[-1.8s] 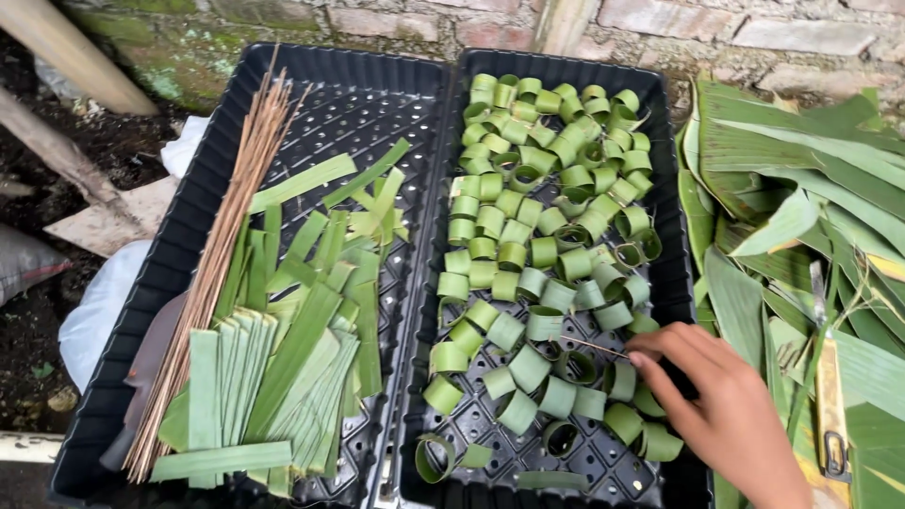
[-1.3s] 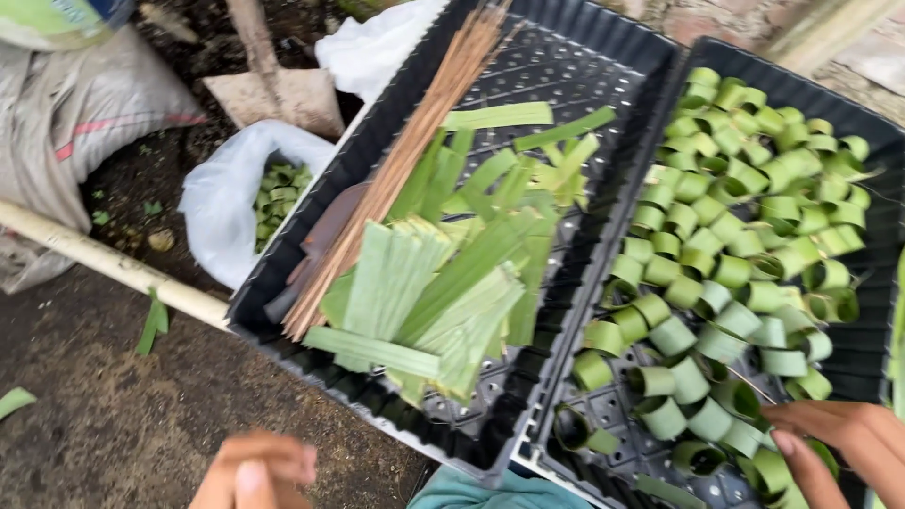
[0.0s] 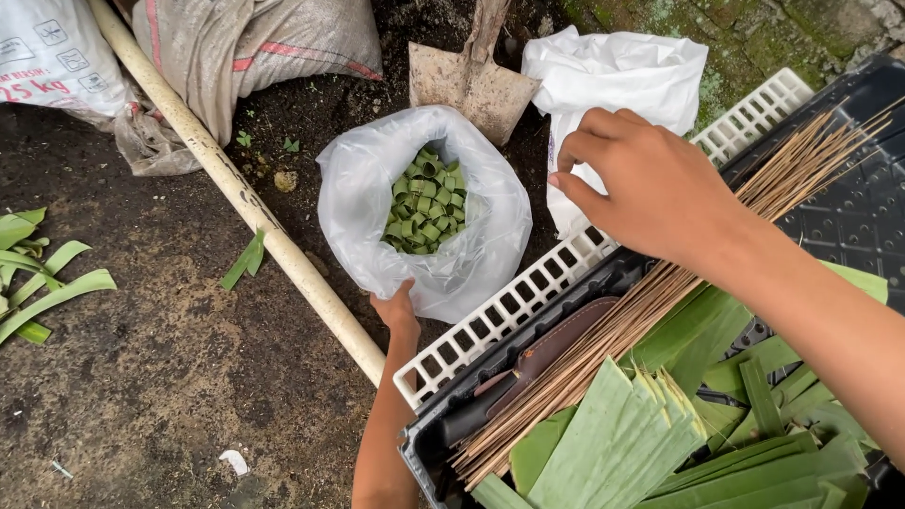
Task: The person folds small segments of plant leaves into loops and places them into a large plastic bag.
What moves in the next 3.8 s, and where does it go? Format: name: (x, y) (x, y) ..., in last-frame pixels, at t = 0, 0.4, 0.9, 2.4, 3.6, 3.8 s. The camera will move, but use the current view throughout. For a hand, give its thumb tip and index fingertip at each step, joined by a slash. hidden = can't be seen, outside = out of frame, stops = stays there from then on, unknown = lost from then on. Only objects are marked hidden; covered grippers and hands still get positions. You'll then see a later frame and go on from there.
translucent plastic bag of leaf loops: (424, 212) (430, 204) (417, 184) (412, 191) outside outside
left hand: (415, 280)/(372, 292) (407, 267)/(392, 260) (399, 233)/(376, 236) (376, 219)/(383, 202) (306, 49)/(317, 36) outside
right hand: (559, 177)/(568, 174) (524, 161)/(537, 144) (535, 153)/(546, 130) (536, 148)/(547, 132) outside outside

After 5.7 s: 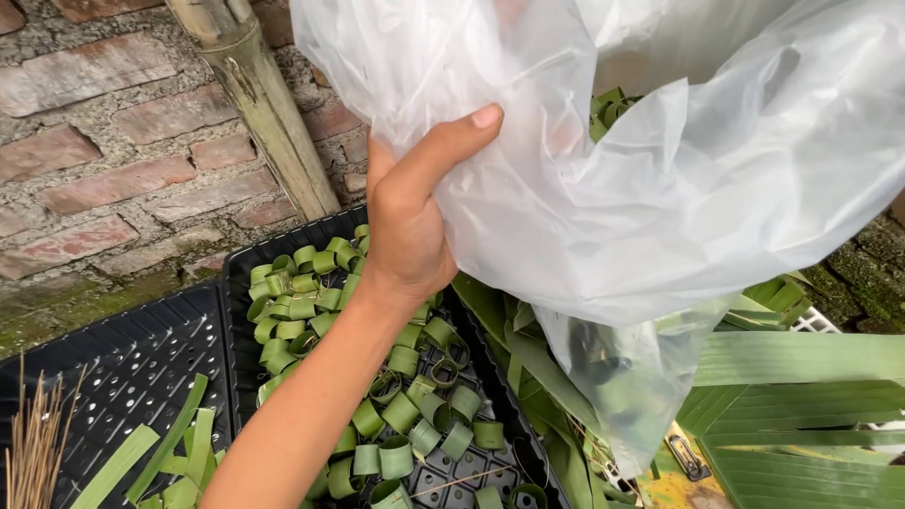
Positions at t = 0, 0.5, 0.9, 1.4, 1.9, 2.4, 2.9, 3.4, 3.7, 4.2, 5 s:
translucent plastic bag of leaf loops: (622, 163) (603, 239) (579, 262) (577, 263) (577, 269) (583, 275) (577, 265) (585, 270) (596, 274) (612, 266) (612, 266)
left hand: (487, 125)/(462, 74) (414, 207)/(348, 151) (588, 353)/(576, 292) (568, 213)/(568, 166) (539, 271)/(546, 212) (538, 301)/(574, 294) (513, 215)/(508, 171) (558, 314)/(531, 290) (541, 321)/(523, 327) (571, 236)/(587, 230) (301, 286)/(304, 272)

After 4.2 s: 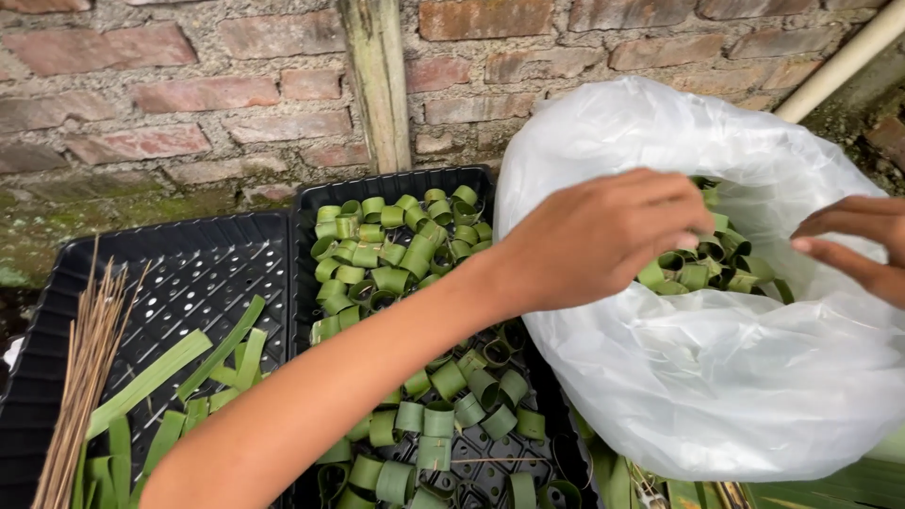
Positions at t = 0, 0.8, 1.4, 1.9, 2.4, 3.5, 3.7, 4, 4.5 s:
handful of green leaf loops: hidden (405, 262) (398, 275) (398, 274) (395, 248) (692, 233) (692, 239) (692, 239) hidden
left hand: (677, 241)/(694, 239) (375, 232)/(370, 221) (359, 264)/(361, 251) (363, 256)/(383, 247) (349, 219)/(372, 204) (695, 181)/(694, 181) (684, 234)/(698, 202) (645, 262)/(642, 262) (605, 247)/(624, 213)
right hand: (791, 249)/(795, 241) (419, 239)/(471, 204) (395, 282)/(436, 226) (373, 302)/(387, 244) (374, 278)/(397, 220) (713, 243)/(708, 199) (699, 267)/(688, 208) (721, 287)/(718, 264) (687, 245)/(683, 222)

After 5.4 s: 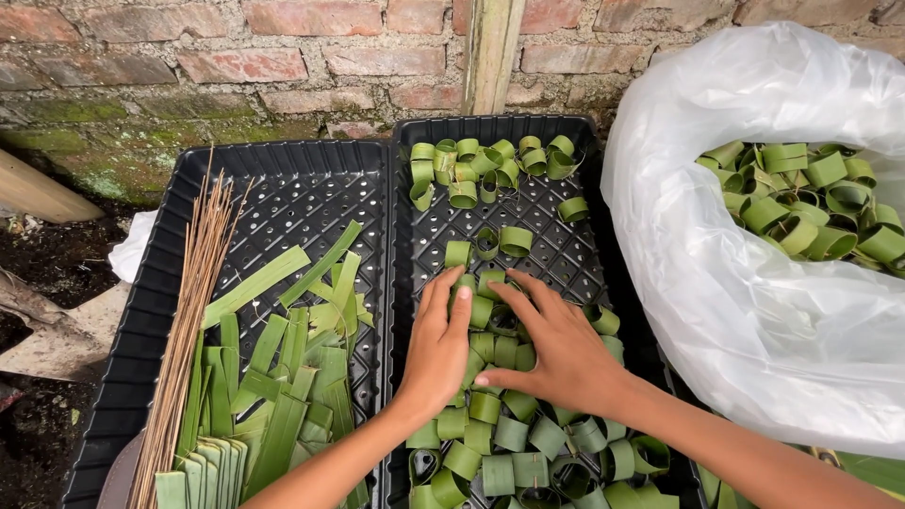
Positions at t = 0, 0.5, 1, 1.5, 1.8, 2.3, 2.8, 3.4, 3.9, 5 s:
handful of green leaf loops: (495, 328) (485, 319) (487, 301) (615, 185) (866, 123) (768, 196) (768, 196) (768, 196) hidden hidden
left hand: (463, 289)/(464, 265) (454, 300)/(454, 274) (446, 280)/(454, 254) (581, 134)/(587, 91) (842, 56)/(848, 19) (778, 123)/(764, 141) (698, 149)/(731, 103) (710, 169)/(713, 162) (528, 122)/(529, 108) (458, 154)/(444, 146)
right hand: (480, 381)/(493, 281) (472, 314)/(481, 273) (494, 270)/(479, 251) (677, 124)/(637, 98) outside outside/(866, 148) (797, 135)/(782, 122) (797, 116)/(784, 115) (648, 89)/(646, 78) (466, 221)/(465, 145)

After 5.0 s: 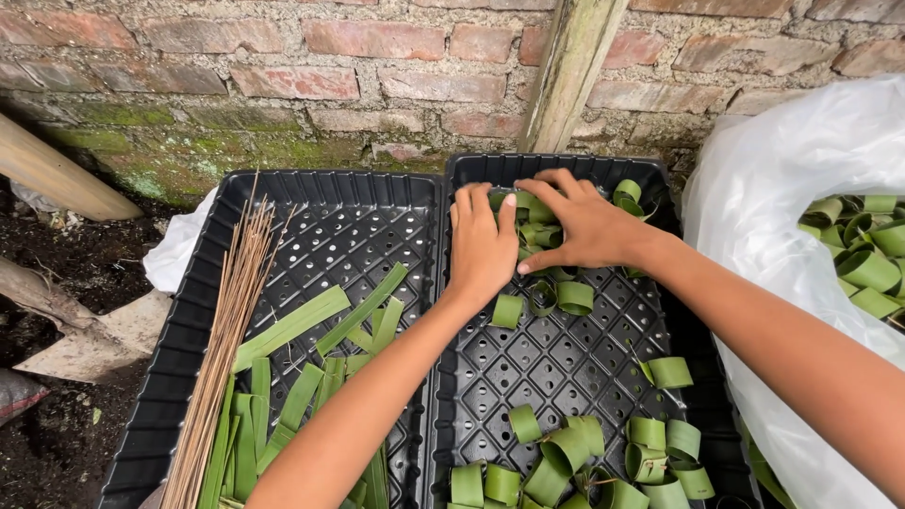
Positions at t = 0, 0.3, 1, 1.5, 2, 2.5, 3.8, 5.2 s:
handful of green leaf loops: (526, 223) (523, 225) (519, 218) (557, 207) outside outside hidden hidden
left hand: (514, 200)/(496, 188) (510, 202)/(491, 197) (503, 204)/(500, 198) (549, 173)/(543, 162) outside outside/(882, 200) (696, 448)/(681, 357) outside/(523, 439)
right hand: (515, 272)/(518, 186) (514, 294)/(509, 203) (517, 248)/(509, 215) (538, 213)/(533, 172) (886, 173)/(885, 99) outside (758, 430)/(746, 330) outside/(586, 445)

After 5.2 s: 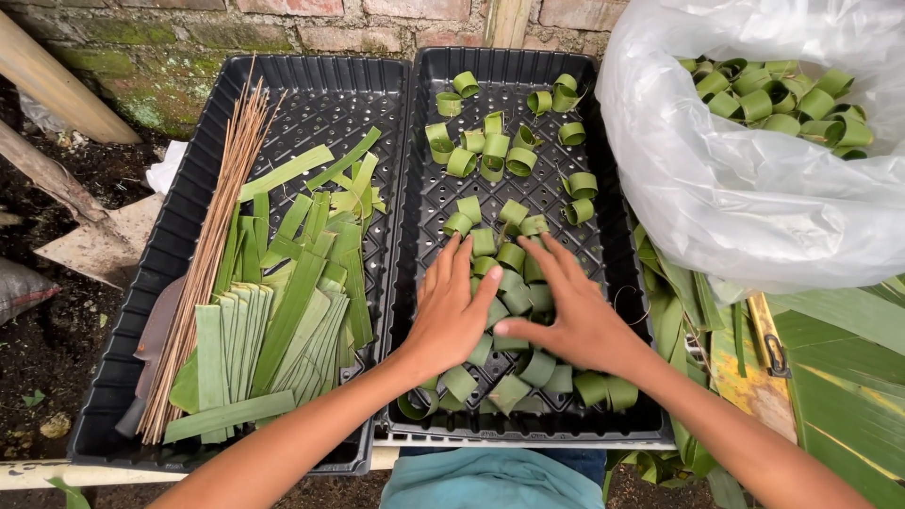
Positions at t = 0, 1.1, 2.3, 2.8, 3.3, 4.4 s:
handful of green leaf loops: (509, 290) (482, 254) (858, 56) (819, 99) (819, 99) hidden
left hand: (499, 270)/(471, 237) (471, 230)/(471, 237) outside/(818, 29) (786, 93)/(803, 50) (787, 78)/(815, 78) (470, 104)/(456, 108)
right hand: (493, 329)/(517, 237) (490, 293)/(473, 260) (827, 72)/(839, 29) (833, 95)/(846, 59) (826, 120)/(825, 95) (481, 208)/(516, 126)

